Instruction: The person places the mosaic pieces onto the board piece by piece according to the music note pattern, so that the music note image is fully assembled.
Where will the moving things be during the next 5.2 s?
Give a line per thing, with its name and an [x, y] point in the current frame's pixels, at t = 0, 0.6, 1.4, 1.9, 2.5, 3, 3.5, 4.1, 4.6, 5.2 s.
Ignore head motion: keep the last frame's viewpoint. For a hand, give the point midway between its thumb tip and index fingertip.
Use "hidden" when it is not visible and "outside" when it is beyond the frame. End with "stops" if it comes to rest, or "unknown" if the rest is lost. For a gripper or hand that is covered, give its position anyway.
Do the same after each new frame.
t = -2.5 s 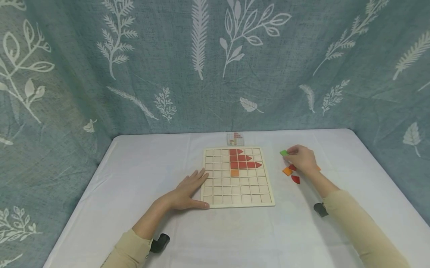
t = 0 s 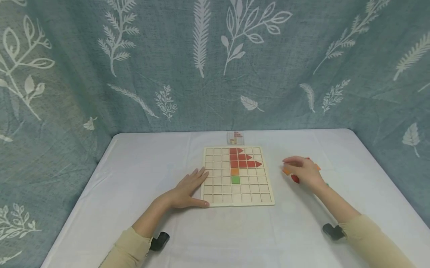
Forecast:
orange square tile: [286, 170] [287, 171] [245, 182] [236, 188] stops
red quarter-circle tile: [296, 179] [296, 179] [296, 179] [296, 179] [296, 179] [296, 179] [291, 178] [257, 180] [238, 198] [236, 199]
right hand: [273, 163] [277, 170] [236, 182] [228, 189] [247, 180] [283, 177] [280, 178] [248, 181] [229, 197] [229, 198]

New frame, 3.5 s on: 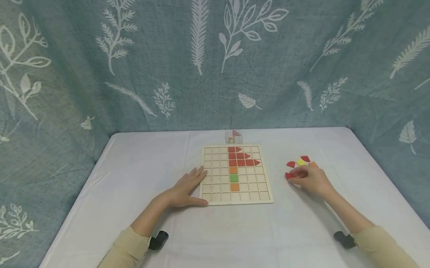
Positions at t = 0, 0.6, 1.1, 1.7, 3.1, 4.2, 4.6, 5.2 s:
red quarter-circle tile: [290, 176] [255, 178] [237, 196] stops
yellow square tile: [307, 168] [307, 168] [307, 168] [307, 168] hidden [284, 167] [247, 178] [225, 187]
right hand: [278, 176] [247, 178] [228, 195] [227, 195] [284, 162] [274, 166] [238, 177] [217, 187]

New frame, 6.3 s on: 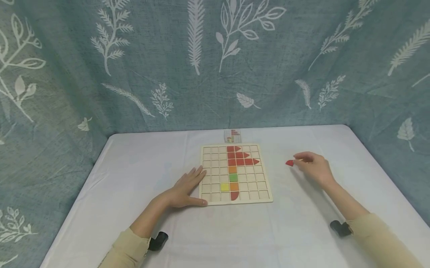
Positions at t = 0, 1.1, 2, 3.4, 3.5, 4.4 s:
yellow square tile: hidden [282, 160] [229, 191] [225, 196] stops
right hand: [283, 158] [274, 160] [222, 191] [273, 165] [284, 161] [301, 162]

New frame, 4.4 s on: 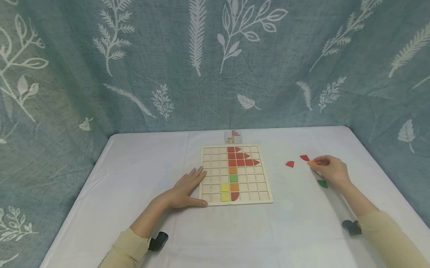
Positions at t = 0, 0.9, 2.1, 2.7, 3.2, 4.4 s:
orange square tile: [312, 164] [245, 175] [215, 188] stops
dark green quarter-circle tile: [322, 183] [322, 183] [322, 183] [323, 182] [323, 182] [263, 180]
right hand: [302, 163] [235, 174] [225, 181] [281, 173] [310, 180] [253, 178]

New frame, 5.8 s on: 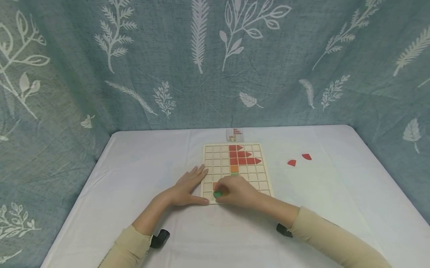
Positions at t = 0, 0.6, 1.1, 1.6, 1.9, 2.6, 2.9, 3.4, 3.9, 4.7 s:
red quarter-circle tile: [292, 162] [292, 162] [292, 162] [292, 162] [292, 162] [292, 162] [291, 162] [272, 161] [236, 170] [226, 176]
right hand: [207, 194] [209, 195] [210, 195] [216, 188] [242, 169] [284, 161] [281, 161] [263, 161] [228, 170] [215, 176]

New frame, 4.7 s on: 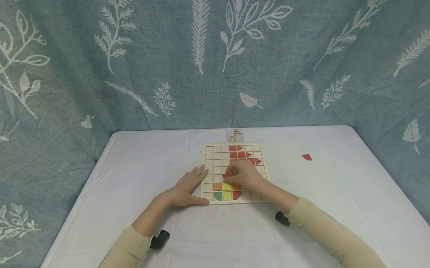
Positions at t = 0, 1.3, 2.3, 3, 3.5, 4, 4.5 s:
red quarter-circle tile: [307, 157] [307, 157] [302, 161] [264, 165] [229, 178] [220, 179] [219, 181]
right hand: [216, 177] [296, 156] [290, 159] [254, 164] [218, 176] [209, 179] [208, 179]

